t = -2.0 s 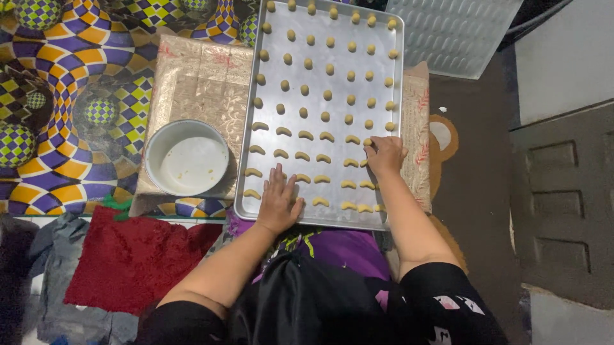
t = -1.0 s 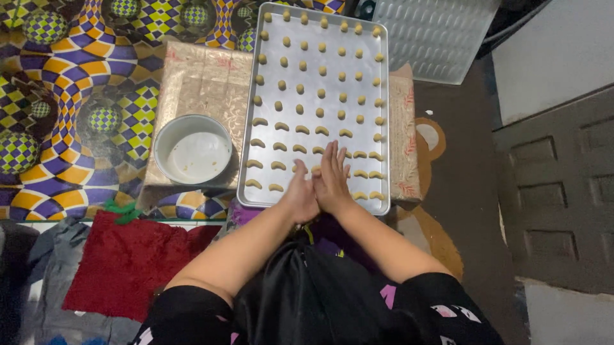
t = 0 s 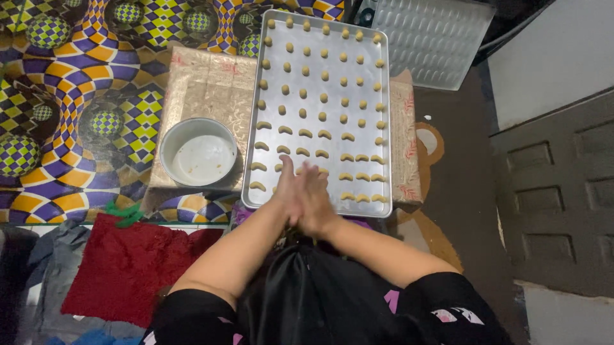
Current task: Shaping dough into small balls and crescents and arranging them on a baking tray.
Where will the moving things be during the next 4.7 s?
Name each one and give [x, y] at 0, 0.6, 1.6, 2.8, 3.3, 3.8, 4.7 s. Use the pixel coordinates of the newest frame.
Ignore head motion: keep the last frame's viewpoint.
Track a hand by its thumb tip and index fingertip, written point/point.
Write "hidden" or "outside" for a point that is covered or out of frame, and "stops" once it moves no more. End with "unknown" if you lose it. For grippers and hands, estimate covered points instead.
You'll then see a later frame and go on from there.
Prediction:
left hand: [275, 157]/[316, 174] [297, 160]/[333, 176] [285, 156]/[326, 172] [283, 165]/[321, 170] [283, 159]/[325, 164] [291, 157]/[331, 167] [291, 163]/[332, 173]
right hand: [290, 221]/[303, 165] [305, 179]/[325, 144] [296, 221]/[299, 171] [291, 222]/[300, 174] [302, 201]/[318, 161] [310, 185]/[328, 151] [307, 190]/[325, 150]

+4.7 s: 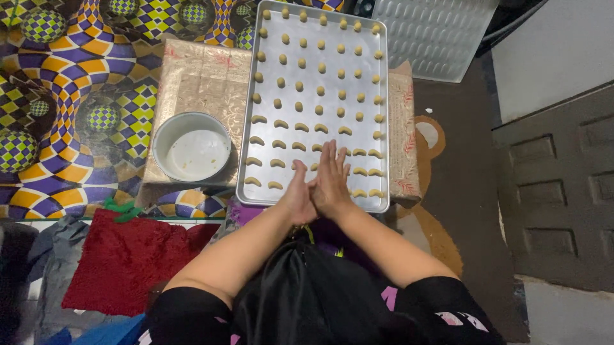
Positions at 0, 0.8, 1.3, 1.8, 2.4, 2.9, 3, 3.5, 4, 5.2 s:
small yellow dough piece: hidden [314, 197] [321, 185] hidden hidden hidden hidden [313, 197] hidden hidden
left hand: [287, 160]/[329, 170] [280, 157]/[325, 162] [284, 155]/[333, 165] [286, 157]/[331, 166] [288, 154]/[323, 158] [272, 166]/[313, 167] [275, 153]/[317, 162] [275, 152]/[318, 165] [283, 160]/[326, 169] [282, 162]/[332, 170]
right hand: [304, 187]/[322, 146] [305, 194]/[316, 157] [313, 191]/[323, 153] [309, 188]/[324, 149] [286, 211]/[301, 161] [285, 231]/[297, 169] [295, 220]/[307, 165] [306, 204]/[312, 162] [296, 201]/[310, 154] [305, 190]/[321, 148]

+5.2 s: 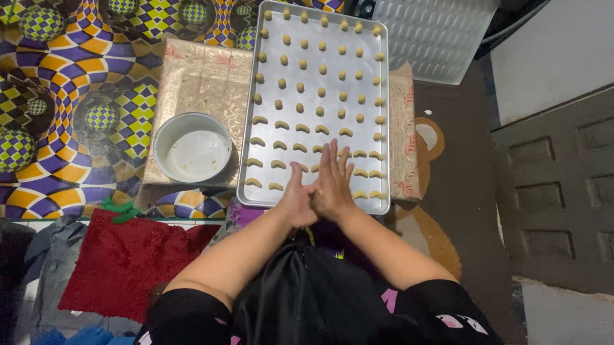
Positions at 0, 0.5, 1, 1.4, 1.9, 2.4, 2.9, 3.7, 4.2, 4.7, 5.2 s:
left hand: [282, 161]/[333, 170] [291, 165]/[332, 177] [292, 159]/[320, 161] [290, 163]/[321, 175] [293, 160]/[318, 158] [283, 161]/[316, 164] [284, 160]/[316, 153] [285, 158]/[318, 156] [284, 165]/[318, 160] [279, 154]/[323, 162] [308, 160]/[313, 157]
right hand: [306, 190]/[321, 148] [297, 203]/[314, 157] [294, 219]/[304, 168] [296, 204]/[307, 161] [293, 217]/[301, 169] [285, 232]/[300, 171] [297, 212]/[318, 154] [298, 196]/[318, 156] [311, 177]/[337, 144] [345, 171]/[336, 142] [313, 200]/[312, 193]

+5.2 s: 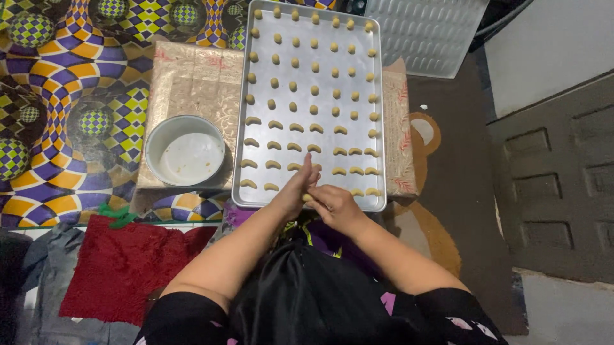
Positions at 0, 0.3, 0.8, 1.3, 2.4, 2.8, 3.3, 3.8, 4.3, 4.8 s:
small yellow dough piece: [307, 197] [314, 192] [325, 183] [363, 140] hidden hidden [359, 126] stops
small yellow dough piece: [372, 133] [372, 133] [372, 133] [372, 133] hidden hidden hidden [307, 176] hidden hidden
left hand: [303, 161]/[308, 157] [307, 163]/[314, 162] [309, 178]/[305, 158] [304, 192]/[288, 163] [305, 195]/[288, 163] [305, 194]/[288, 164] [302, 194]/[288, 163] [291, 147]/[310, 152] [269, 142]/[312, 152] [280, 151]/[327, 162]
right hand: [308, 200]/[307, 193] [309, 199]/[307, 192] [321, 183]/[322, 176] [363, 145]/[366, 138] [342, 134]/[341, 123] [341, 135]/[340, 124] [370, 138]/[370, 133] [305, 179]/[307, 168] [287, 209]/[292, 156] [305, 175]/[322, 136]

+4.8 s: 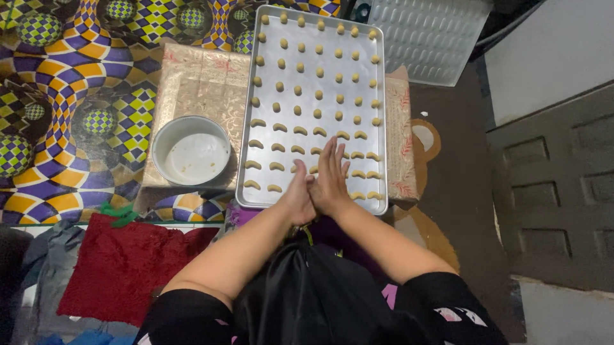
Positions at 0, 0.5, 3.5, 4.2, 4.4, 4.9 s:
right hand: [308, 182]/[325, 144] [292, 208]/[311, 157] [293, 229]/[305, 175] [293, 206]/[311, 160] [301, 204]/[318, 161] [313, 188]/[329, 148]

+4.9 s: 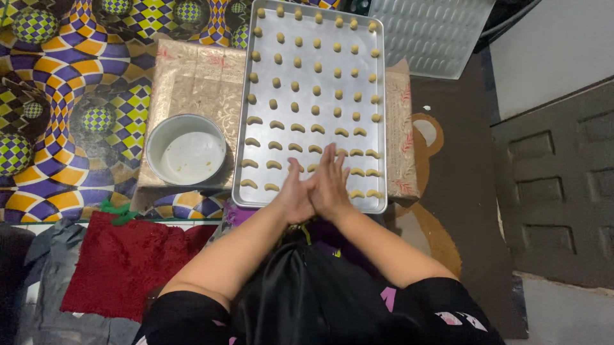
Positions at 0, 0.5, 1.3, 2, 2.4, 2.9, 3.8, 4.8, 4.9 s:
left hand: [283, 157]/[332, 170] [296, 152]/[334, 168] [283, 157]/[326, 160] [283, 163]/[312, 159] [282, 165]/[313, 156] [285, 167]/[317, 159] [285, 156]/[325, 166] [305, 164]/[316, 164] [306, 165]/[317, 164]
right hand: [308, 188]/[323, 147] [300, 187]/[320, 150] [303, 196]/[323, 149] [289, 224]/[296, 175] [295, 218]/[310, 163] [308, 168]/[333, 142] [333, 172]/[330, 143] [306, 199]/[303, 191] [308, 197]/[304, 192]

